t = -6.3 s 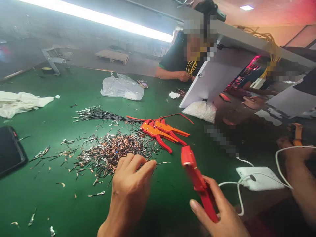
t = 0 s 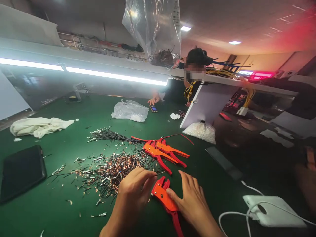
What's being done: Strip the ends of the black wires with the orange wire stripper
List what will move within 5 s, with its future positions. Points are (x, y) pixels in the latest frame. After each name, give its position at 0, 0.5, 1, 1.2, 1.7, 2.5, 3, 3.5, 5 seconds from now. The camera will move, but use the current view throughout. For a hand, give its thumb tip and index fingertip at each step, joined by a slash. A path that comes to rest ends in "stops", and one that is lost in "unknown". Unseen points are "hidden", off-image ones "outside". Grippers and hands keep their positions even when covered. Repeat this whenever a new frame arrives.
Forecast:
orange wire stripper: (167, 199) (168, 194) (170, 188) (166, 163) (158, 161) (153, 173) (155, 162) (164, 159) (169, 159)
left hand: (152, 176)/(156, 179) (148, 177)/(154, 176) (144, 176)/(149, 171) (142, 174)/(148, 169) (138, 174)/(143, 167) (132, 171)/(136, 166) (135, 174)/(140, 172) (138, 182)/(145, 185) (136, 177)/(139, 180)

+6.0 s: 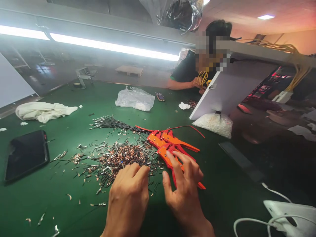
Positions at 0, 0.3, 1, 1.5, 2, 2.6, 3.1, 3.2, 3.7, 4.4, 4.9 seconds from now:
orange wire stripper: (175, 165) (175, 165) (175, 165) (175, 165) (175, 165) (171, 165) (174, 159) (173, 162) (178, 160) (163, 170) (157, 174)
black wire: hidden (154, 170) (155, 175) (152, 169) hidden hidden hidden hidden hidden (77, 196) (77, 196)
left hand: (144, 173)/(148, 175) (144, 174)/(150, 176) (138, 185)/(148, 193) (139, 171)/(145, 172) (135, 168)/(138, 166) (135, 167)/(136, 163) (141, 172)/(146, 166) (139, 169)/(141, 164) (138, 171)/(139, 165) (137, 169)/(139, 165) (141, 173)/(145, 169)
right hand: (167, 170)/(167, 155) (165, 170)/(159, 169) (167, 174)/(162, 176) (168, 173)/(163, 176) (163, 178)/(167, 168) (175, 176)/(171, 167) (183, 175)/(168, 174) (179, 190)/(162, 184) (176, 186)/(169, 168) (156, 199)/(152, 181) (149, 197)/(148, 197)

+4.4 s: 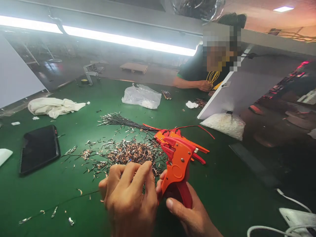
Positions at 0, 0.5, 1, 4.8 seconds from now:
orange wire stripper: (177, 171) (171, 174) (169, 174) hidden
left hand: (149, 168)/(151, 164) (154, 172)/(158, 169) (154, 175)/(159, 171) (135, 169)/(143, 171)
right hand: (170, 200)/(163, 181) (163, 198)/(160, 197) (165, 193)/(160, 190) unknown

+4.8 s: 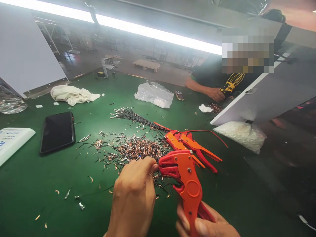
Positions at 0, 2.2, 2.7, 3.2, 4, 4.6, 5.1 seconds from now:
orange wire stripper: hidden hidden hidden (191, 194) (199, 189) (191, 191) (189, 188)
black wire: (110, 188) (105, 166) (132, 150) (121, 149) (168, 183) (168, 186) (168, 183)
left hand: (149, 166)/(157, 170) (149, 163)/(145, 174) (152, 152)/(145, 171) (143, 151)/(137, 171) (170, 168)/(162, 188) (171, 170)/(164, 192) (168, 172)/(163, 192)

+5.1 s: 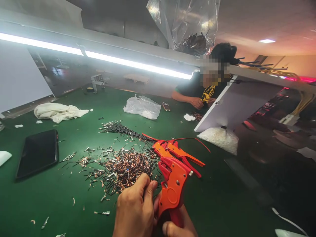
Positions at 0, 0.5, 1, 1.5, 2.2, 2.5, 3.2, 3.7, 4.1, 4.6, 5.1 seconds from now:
orange wire stripper: (172, 195) (171, 199) (177, 191) (182, 188) (168, 202) (167, 198) (172, 194) (166, 196) (168, 196) (168, 195) (170, 189)
black wire: (152, 192) (152, 189) (152, 185) (150, 200) (98, 202) (104, 207) (105, 197) (116, 217) (126, 216) (110, 212) (97, 190)
left hand: (152, 182)/(147, 203) (150, 176)/(147, 194) (152, 171)/(143, 190) (154, 170)/(149, 181) (133, 178)/(134, 182) (137, 179)/(139, 184) (146, 178)/(143, 189) (148, 186)/(150, 193) (149, 186)/(155, 195) (149, 182)/(152, 195) (143, 176)/(140, 185)
right hand: (162, 232)/(154, 215) (157, 232)/(152, 209) (172, 226)/(160, 188) (179, 223)/(164, 194) outside/(150, 213) outside/(154, 210) outside/(155, 204) (169, 230)/(148, 198) (164, 216)/(153, 215) (162, 215)/(157, 221) (171, 218)/(156, 208)

